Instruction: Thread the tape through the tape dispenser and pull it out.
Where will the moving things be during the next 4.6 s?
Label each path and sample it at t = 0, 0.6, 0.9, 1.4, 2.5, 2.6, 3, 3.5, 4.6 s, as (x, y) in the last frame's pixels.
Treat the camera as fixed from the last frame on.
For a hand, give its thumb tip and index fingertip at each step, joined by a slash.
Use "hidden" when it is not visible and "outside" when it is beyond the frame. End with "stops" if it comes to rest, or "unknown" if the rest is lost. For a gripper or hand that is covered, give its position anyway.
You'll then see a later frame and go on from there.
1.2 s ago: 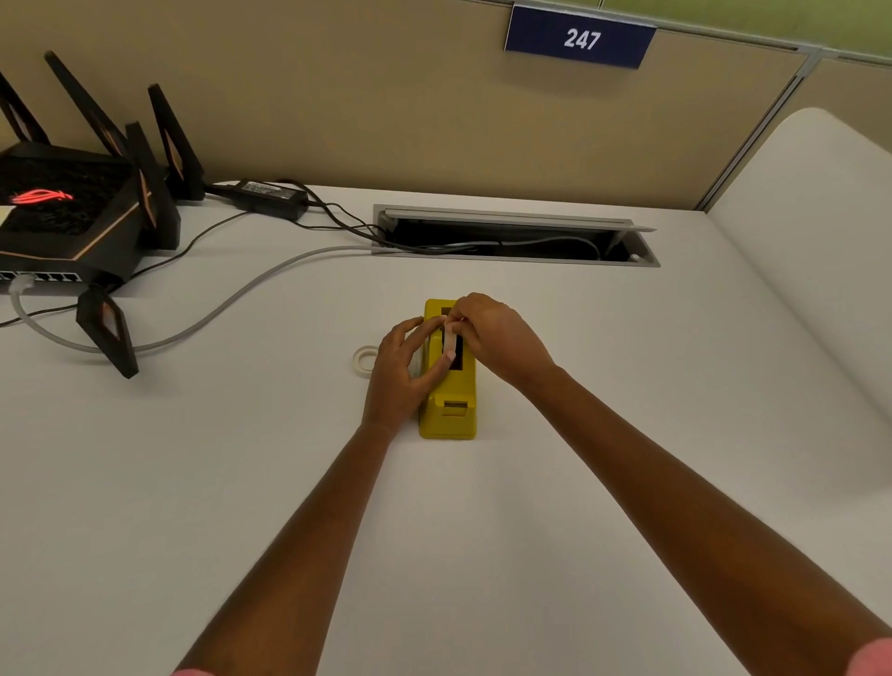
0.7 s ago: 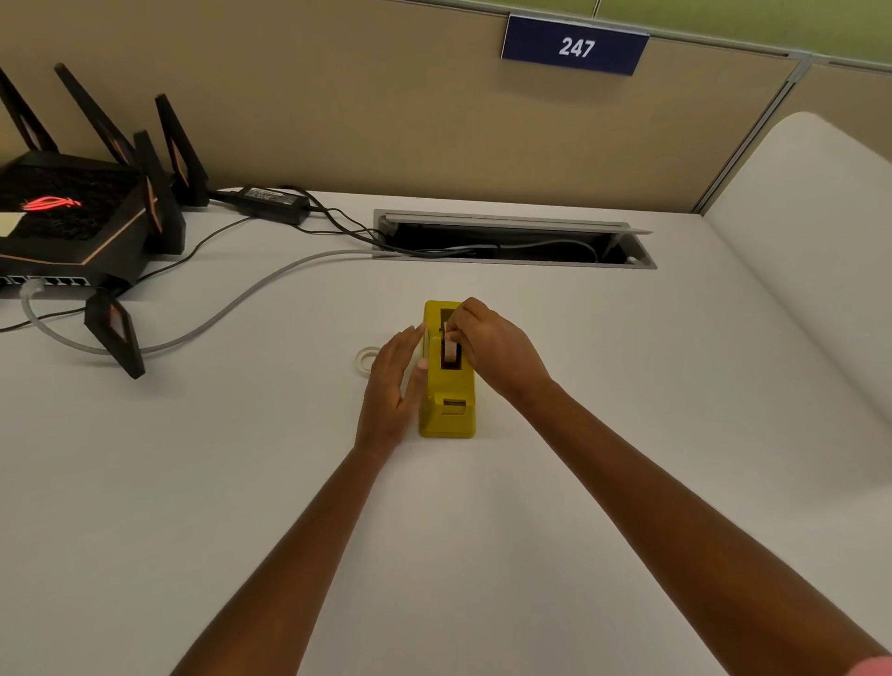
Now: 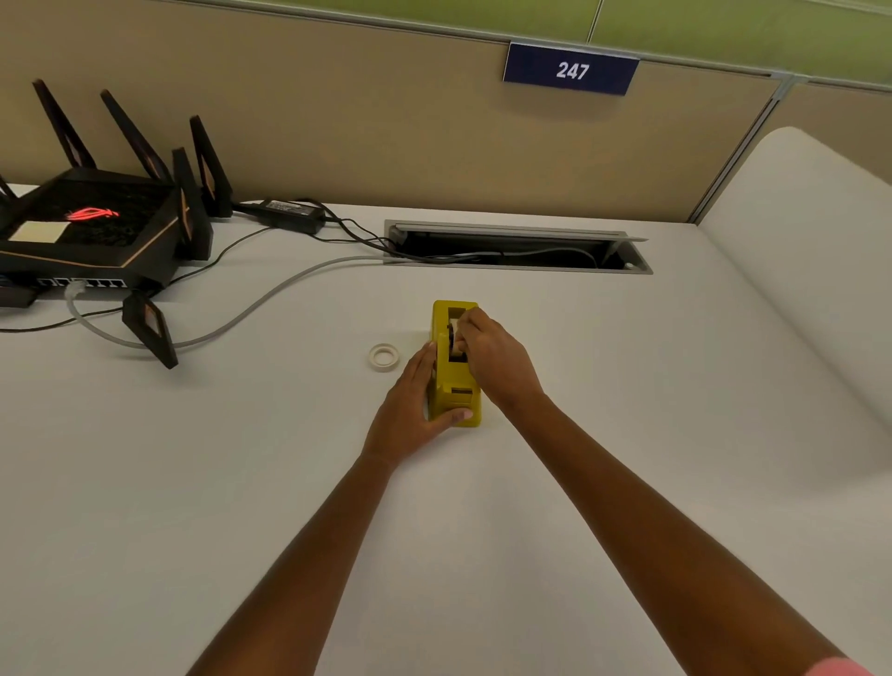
right hand: (460, 342)/(462, 331) (458, 352)/(463, 338) (462, 354)/(465, 339) (464, 374)/(469, 366) (462, 399)/(469, 394) (463, 401)/(468, 398) (460, 407)/(466, 400) (460, 422)/(466, 406) (471, 449)/(460, 405)

